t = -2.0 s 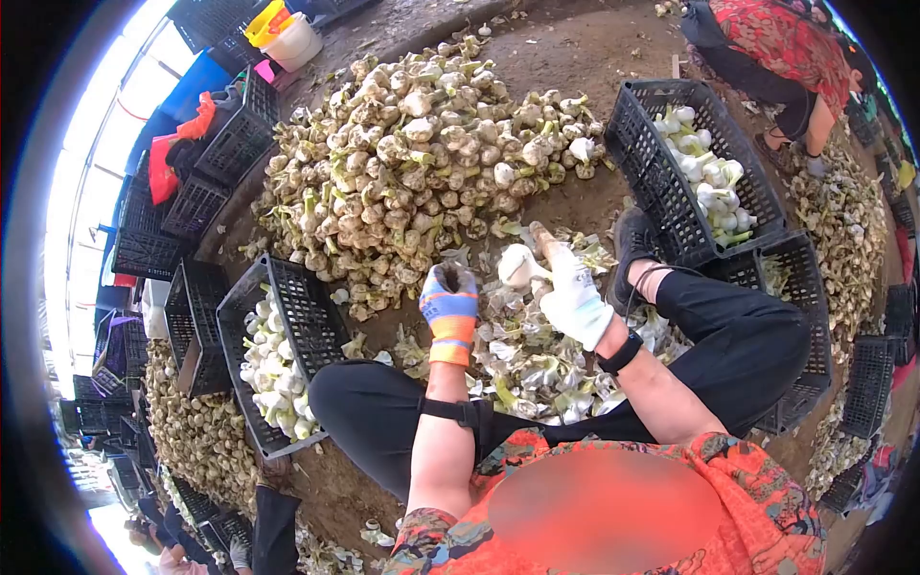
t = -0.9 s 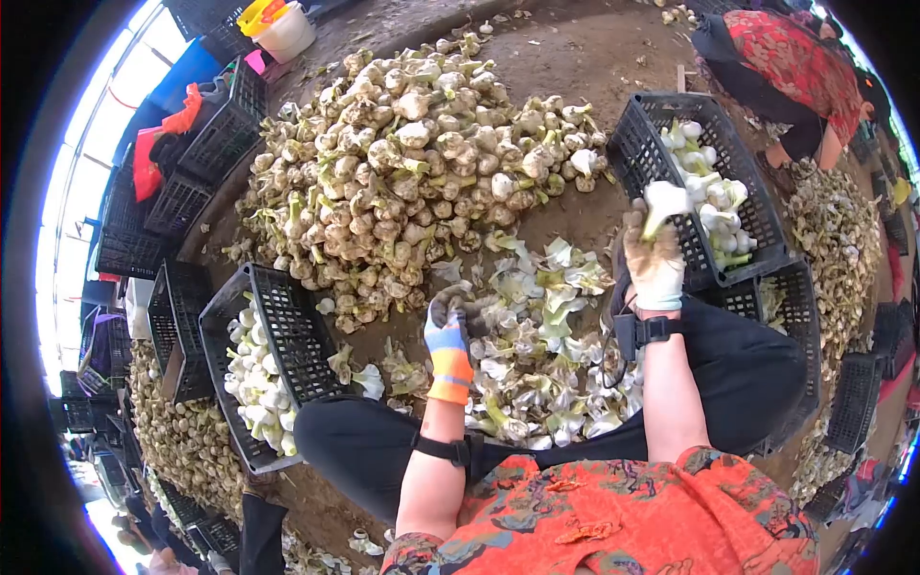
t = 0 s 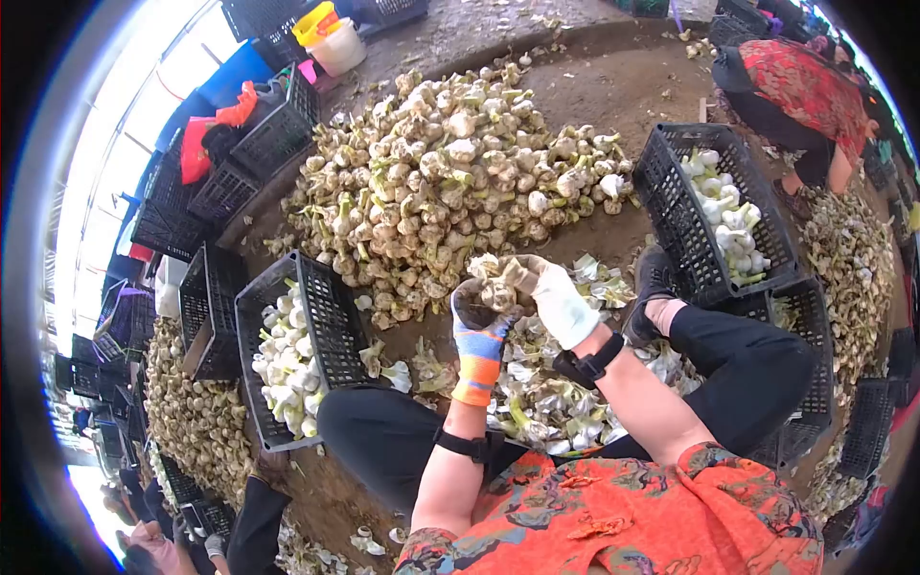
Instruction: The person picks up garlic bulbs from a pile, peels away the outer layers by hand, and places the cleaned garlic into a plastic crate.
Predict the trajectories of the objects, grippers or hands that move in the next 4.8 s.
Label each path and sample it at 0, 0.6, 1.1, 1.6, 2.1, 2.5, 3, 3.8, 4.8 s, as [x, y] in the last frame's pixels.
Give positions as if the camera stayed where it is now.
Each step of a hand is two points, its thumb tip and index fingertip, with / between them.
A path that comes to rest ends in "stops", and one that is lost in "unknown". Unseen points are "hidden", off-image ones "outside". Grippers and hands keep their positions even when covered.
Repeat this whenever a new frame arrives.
garlic bulb: [497, 285] [505, 313] [497, 334] [503, 326] [505, 330] [510, 326] [520, 321] [521, 337] [516, 322]
left hand: [516, 310]/[479, 279] [475, 325]/[491, 300] [520, 358]/[494, 301] [524, 339]/[490, 291] [531, 346]/[500, 303] [534, 346]/[497, 302] [510, 330]/[513, 303] [534, 349]/[519, 298] [483, 320]/[495, 301]
right hand: [507, 272]/[506, 266] [534, 317]/[521, 298] [568, 303]/[560, 284] [514, 351]/[525, 301] [532, 331]/[522, 312] [529, 327]/[525, 306] [551, 323]/[542, 296] [587, 293]/[588, 259] [542, 313]/[540, 278]

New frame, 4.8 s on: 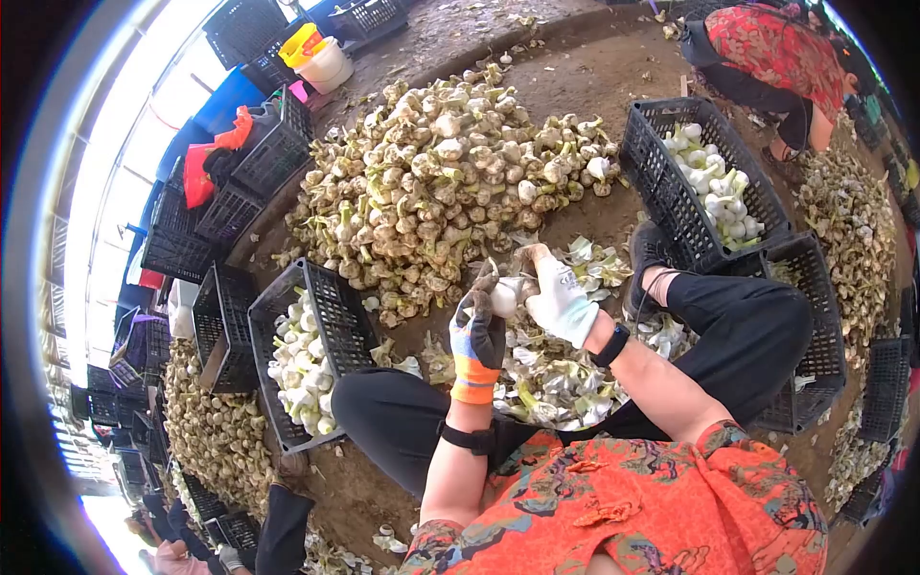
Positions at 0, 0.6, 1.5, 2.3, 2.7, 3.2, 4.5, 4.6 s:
garlic bulb: [506, 296] [473, 304] hidden hidden hidden hidden hidden hidden
garlic bulb: hidden hidden [428, 278] [437, 307] [440, 311] [437, 316] hidden hidden
left hand: [474, 296]/[485, 278] [446, 296]/[452, 277] [437, 299]/[418, 278] [447, 326]/[418, 310] [442, 328]/[414, 308] [428, 329]/[432, 305] [314, 362]/[333, 333] [339, 341]/[353, 323]
right hand: [531, 286]/[525, 253] [496, 312]/[489, 302] [430, 270]/[428, 270] [444, 307]/[433, 301] [444, 315]/[434, 304] [469, 307]/[458, 298] [451, 292]/[450, 278] [448, 286]/[450, 277]

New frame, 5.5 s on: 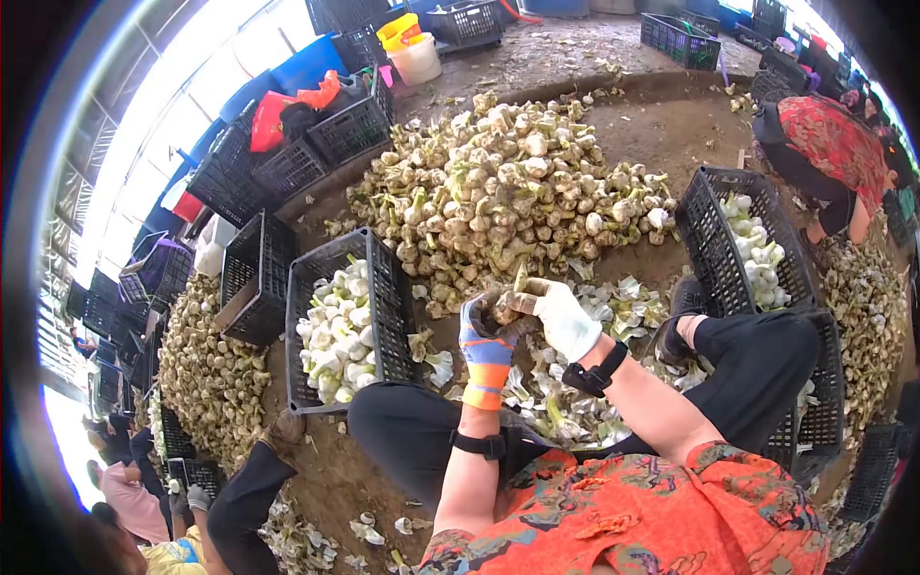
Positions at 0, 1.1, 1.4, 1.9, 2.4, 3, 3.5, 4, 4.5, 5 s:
garlic bulb: [507, 305] [522, 305] [523, 308] [545, 322] [538, 327] [530, 306] [474, 298] hidden hidden hidden
garlic bulb: hidden hidden hidden hidden hidden hidden hidden [507, 252] [485, 276] [523, 299]
left hand: [527, 320]/[494, 291] [531, 317]/[513, 291] [529, 320]/[518, 294] [548, 342]/[539, 299] [551, 335]/[529, 288] [528, 310]/[515, 295] [458, 306]/[461, 292] [368, 316]/[386, 290] [501, 291]/[467, 264] [536, 318]/[502, 286]
right hand: [512, 298]/[506, 294] [545, 304]/[539, 293] [545, 302]/[538, 292] [568, 280]/[565, 275] [556, 316]/[531, 282] [556, 301]/[551, 268] [556, 319]/[551, 313] [499, 263]/[516, 255] [508, 270]/[496, 269] [547, 299]/[538, 285]

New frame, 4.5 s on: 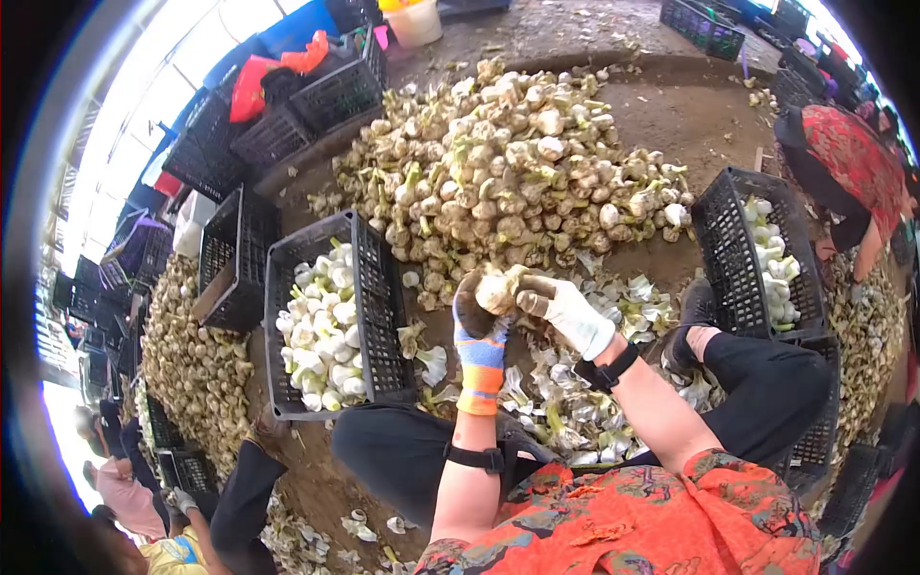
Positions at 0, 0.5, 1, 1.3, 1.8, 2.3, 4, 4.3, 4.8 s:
garlic bulb: [496, 292] [544, 331] [568, 335] [576, 336] [583, 344] [590, 355] [665, 283] hidden hidden
left hand: [514, 311]/[474, 274] [556, 350]/[518, 311] [575, 355]/[543, 313] [581, 344]/[565, 314] [596, 368]/[574, 309] [598, 359]/[584, 316] [591, 322]/[575, 292] [531, 316]/[508, 303] [487, 311]/[458, 306]
right hand: [527, 292]/[509, 282] [577, 340]/[564, 318] [600, 341]/[594, 319] [605, 347]/[605, 322] [637, 327]/[644, 292] [620, 352]/[625, 337] [691, 288]/[679, 273] [608, 259]/[599, 252] [519, 280]/[517, 270]

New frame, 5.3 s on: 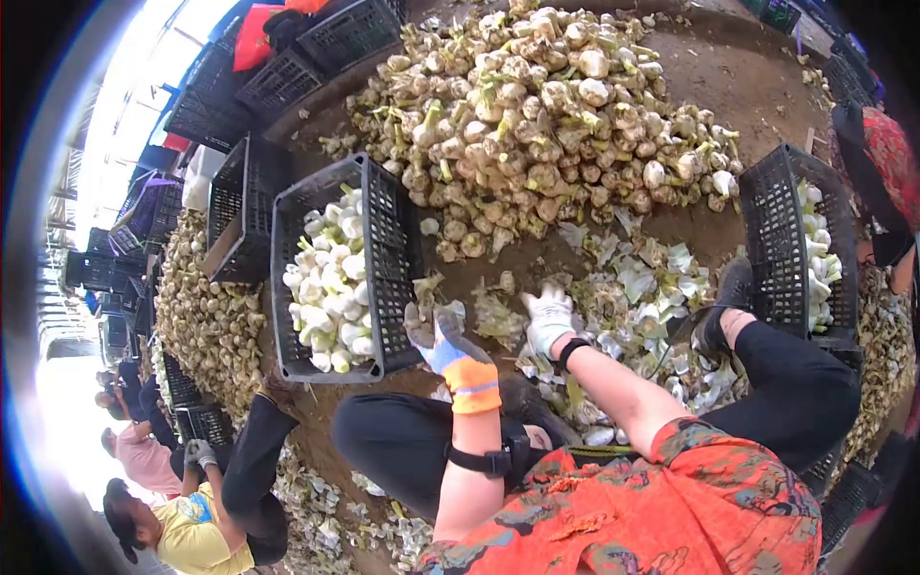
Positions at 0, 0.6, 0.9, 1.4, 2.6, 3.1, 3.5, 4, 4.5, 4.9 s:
garlic bulb: hidden [632, 314] [674, 340] [686, 331] [663, 334] [640, 328] [614, 302] hidden hidden hidden
garlic bulb: hidden hidden hidden hidden hidden hidden hidden [679, 190] [645, 242] [665, 288]
left hand: [444, 309]/[413, 302] [645, 351]/[608, 282] [676, 365]/[643, 312] [702, 358]/[668, 294] [665, 363]/[666, 292] [620, 322]/[635, 286] [594, 288]/[603, 269] [585, 263]/[570, 243] [591, 258]/[618, 252] [620, 266]/[633, 247]
right hand: [534, 322]/[530, 308] [665, 292]/[641, 281] [692, 346]/[680, 327] [710, 342]/[708, 314] [691, 333]/[695, 318] [675, 295]/[685, 283] [648, 311]/[634, 280] [680, 190]/[682, 182] [657, 236]/[639, 226] [687, 308]/[677, 285]

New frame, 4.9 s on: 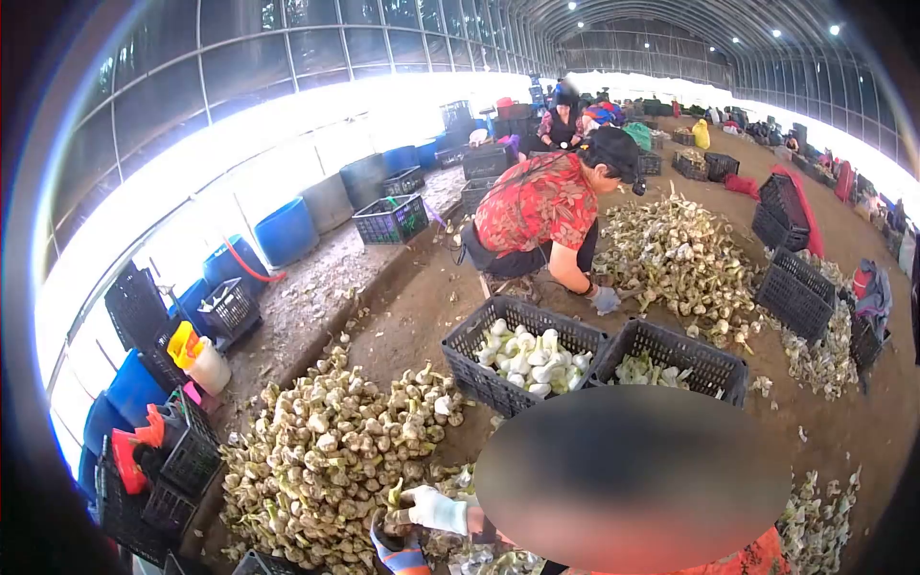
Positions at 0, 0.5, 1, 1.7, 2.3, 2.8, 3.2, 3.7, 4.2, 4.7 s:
garlic bulb: [397, 515] [399, 523] [388, 527] [394, 538] [403, 549] [385, 539] [384, 531] hidden hidden hidden
garlic bulb: hidden hidden hidden hidden hidden hidden hidden [408, 464] [385, 494] [390, 509]
left hand: [376, 524]/[377, 510] [413, 532]/[381, 516] [386, 531]/[375, 519] [408, 541]/[381, 517] [424, 550]/[383, 522] [374, 539]/[375, 530] [371, 533]/[367, 518] [358, 533]/[355, 527] [402, 519]/[367, 509] [408, 521]/[363, 507]
right hand: [392, 516]/[389, 510] [411, 520]/[396, 514] [415, 521]/[401, 510] [430, 494]/[420, 489] [410, 539]/[409, 534] [406, 534]/[402, 523] [425, 513]/[415, 512] [414, 464]/[412, 455] [396, 481]/[386, 488] [403, 499]/[386, 504]

